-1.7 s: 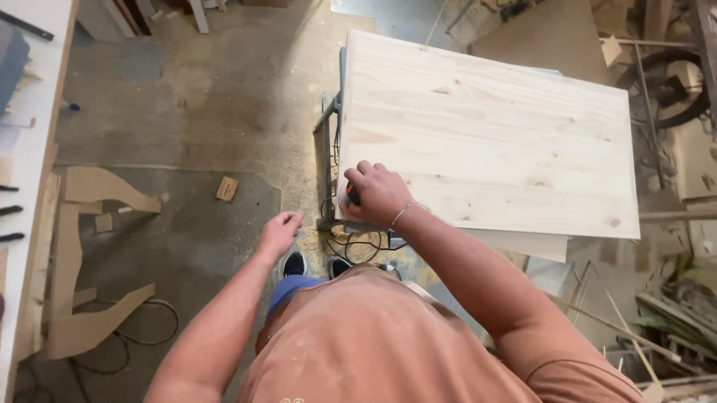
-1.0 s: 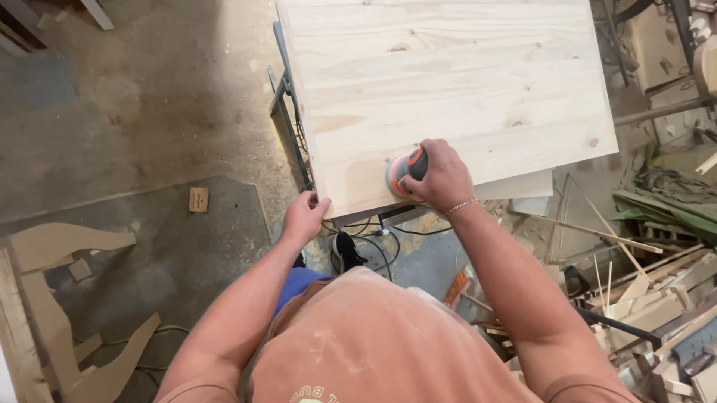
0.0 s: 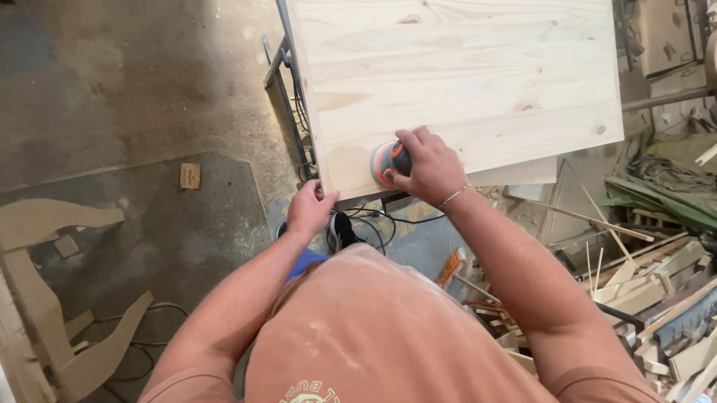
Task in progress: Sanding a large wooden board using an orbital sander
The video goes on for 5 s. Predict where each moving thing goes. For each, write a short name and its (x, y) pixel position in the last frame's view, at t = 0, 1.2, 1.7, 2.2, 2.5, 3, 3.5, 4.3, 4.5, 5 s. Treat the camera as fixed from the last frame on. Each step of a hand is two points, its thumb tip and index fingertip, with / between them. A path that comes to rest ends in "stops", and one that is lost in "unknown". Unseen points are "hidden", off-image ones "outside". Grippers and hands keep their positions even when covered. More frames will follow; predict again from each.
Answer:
orange and black orbital sander: (392, 162) (323, 172) (319, 179) (309, 180) (317, 180) (317, 177) (313, 176) (328, 193) (325, 201) (322, 163)
left hand: (337, 194)/(325, 185) (226, 269)/(219, 273) (235, 260)/(228, 264) (224, 269)/(219, 273) (225, 269)/(220, 271) (228, 263)/(222, 267) (223, 266)/(218, 268) (222, 268)/(216, 270) (216, 273)/(211, 275) (215, 278)/(209, 280)
right hand: (396, 175)/(398, 134) (331, 183)/(323, 147) (328, 191)/(317, 154) (319, 192)/(309, 155) (325, 193)/(315, 156) (324, 189)/(315, 152) (321, 188)/(312, 150) (338, 207)/(325, 173) (338, 216)/(321, 190) (330, 176)/(319, 134)

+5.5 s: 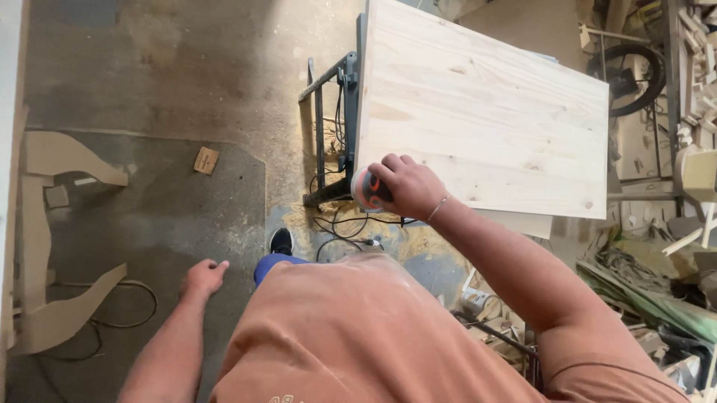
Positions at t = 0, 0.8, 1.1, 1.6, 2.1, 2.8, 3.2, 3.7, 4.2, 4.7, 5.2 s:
orange and black orbital sander: (372, 188) (446, 180) (448, 174) (420, 181) (393, 180) (382, 182) (374, 180) (369, 178) (370, 182) (372, 184) (375, 190)
left hand: (228, 264)/(216, 267) (375, 182)/(360, 186) (372, 184)/(359, 181) (372, 199)/(364, 197) (277, 319)/(264, 317) (279, 312)/(267, 312) (261, 321)/(251, 322) (268, 328)/(257, 328) stops
right hand: (377, 203)/(372, 171) (452, 192)/(456, 153) (450, 184)/(458, 147) (424, 191)/(421, 150) (395, 188)/(395, 150) (384, 190)/(383, 154) (377, 189)/(375, 152) (373, 185)/(371, 149) (373, 190)/(372, 155) (375, 194)/(372, 156) (379, 199)/(375, 163)

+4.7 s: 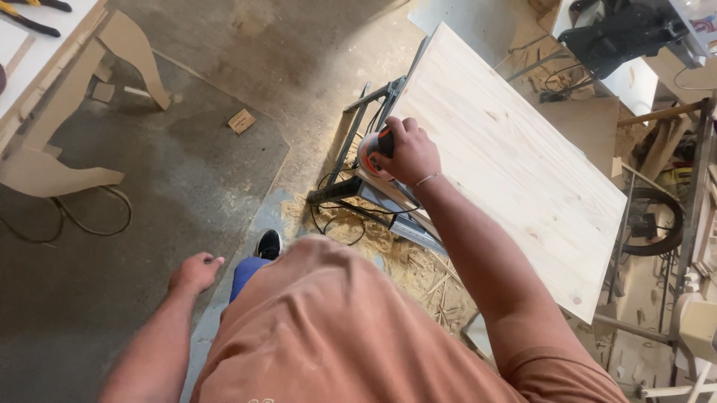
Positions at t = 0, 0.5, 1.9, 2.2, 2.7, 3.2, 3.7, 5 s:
orange and black orbital sander: (378, 149) (378, 154) (371, 163) (381, 174) (387, 163) (378, 157) (384, 159) (374, 167)
left hand: (222, 260)/(212, 262) (221, 267)/(210, 268) (208, 280)/(198, 280) (214, 275)/(205, 275) (205, 270)/(195, 270) (215, 270)/(206, 271) (219, 261)/(209, 263) (219, 241)/(208, 242)
right hand: (377, 159)/(388, 122) (378, 165)/(387, 129) (374, 173)/(376, 138) (387, 186)/(386, 150) (389, 174)/(392, 137) (384, 170)/(384, 132) (394, 173)/(391, 136) (375, 179)/(378, 143)

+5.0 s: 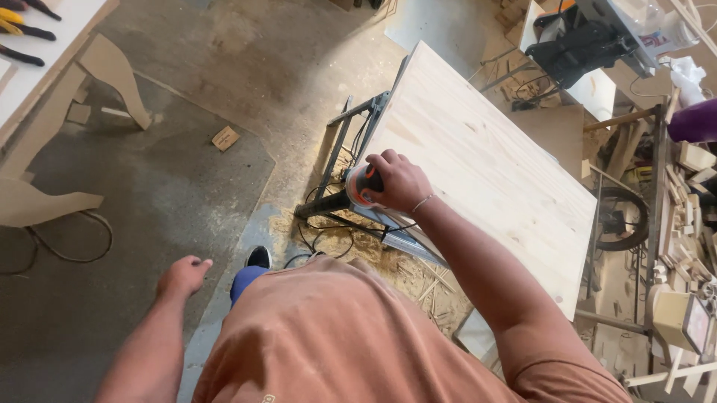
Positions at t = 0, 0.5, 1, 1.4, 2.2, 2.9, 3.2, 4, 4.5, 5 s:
orange and black orbital sander: (366, 184) (378, 167) (364, 182) (379, 172) (392, 160) (449, 206) (461, 223) (404, 201) (373, 177) (425, 207)
left hand: (210, 263)/(199, 264) (205, 284)/(195, 284) (211, 279)/(200, 279) (212, 284)/(201, 284) (232, 254)/(220, 254) (197, 269)/(184, 272) (210, 259)/(197, 256) (221, 240)/(211, 240) (243, 252)/(235, 251) (354, 239)/(351, 214)
right hand: (367, 196)/(369, 161) (381, 176)/(385, 142) (368, 195)/(369, 158) (380, 182)/(384, 147) (391, 168)/(399, 135) (451, 212)/(465, 188) (461, 227)/(480, 203) (403, 207)/(415, 176) (372, 187)/(377, 152) (428, 217)/(431, 185)

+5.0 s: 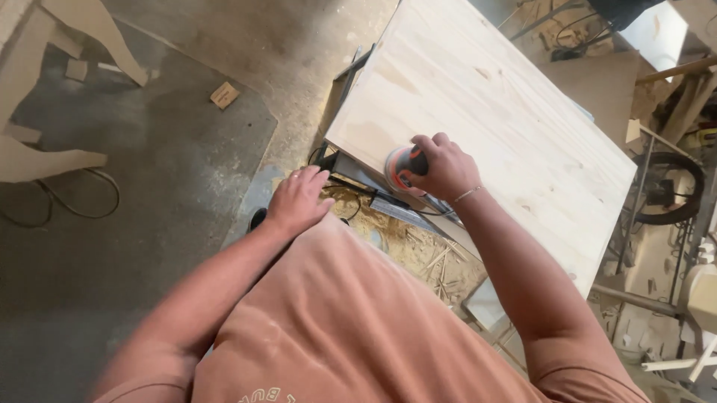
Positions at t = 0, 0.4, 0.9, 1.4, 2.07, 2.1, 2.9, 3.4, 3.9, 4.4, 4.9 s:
orange and black orbital sander: (407, 167) (448, 174) (452, 154) (435, 145) (398, 133) (397, 132) (370, 122) (369, 120) (429, 157) (413, 153) (396, 137)
left hand: (330, 202)/(326, 174) (373, 192)/(376, 172) (367, 182)/(363, 174) (376, 181)/(376, 180) (349, 171)/(345, 166) (348, 172)/(345, 166) (344, 167)/(341, 165) (347, 173)/(343, 163) (378, 190)/(379, 192) (337, 162)/(334, 161) (339, 164)/(336, 163)
right hand: (410, 179)/(415, 142) (449, 187)/(458, 152) (453, 171)/(468, 129) (438, 164)/(450, 118) (406, 155)/(408, 105) (404, 154)/(406, 105) (380, 143)/(377, 94) (379, 140)/(379, 91) (435, 176)/(444, 132) (419, 174)/(424, 127) (402, 157)/(406, 109)

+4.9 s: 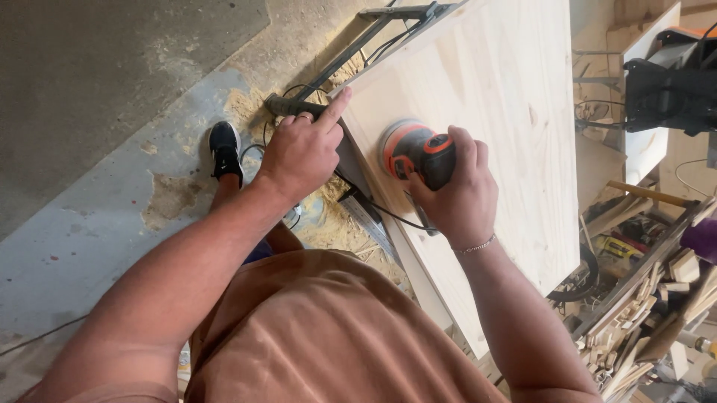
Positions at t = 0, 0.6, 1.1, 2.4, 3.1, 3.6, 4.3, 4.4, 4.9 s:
orange and black orbital sander: (418, 154) (411, 128) (394, 129) (424, 154) (438, 203) (415, 168) (373, 126) (370, 119) (365, 119)
left hand: (328, 144)/(325, 140) (328, 147)/(326, 141) (325, 147)/(322, 141) (328, 146)/(324, 141) (359, 208)/(360, 204) (332, 105)/(321, 83) (329, 81)/(342, 77) (322, 79)/(340, 76) (318, 76)/(335, 78)
right hand: (411, 181)/(453, 129) (408, 156)/(449, 99) (390, 158)/(428, 97) (417, 179)/(457, 127) (431, 227)/(467, 183) (416, 195)/(443, 148) (378, 158)/(398, 92) (375, 151)/(395, 83) (369, 151)/(385, 80)

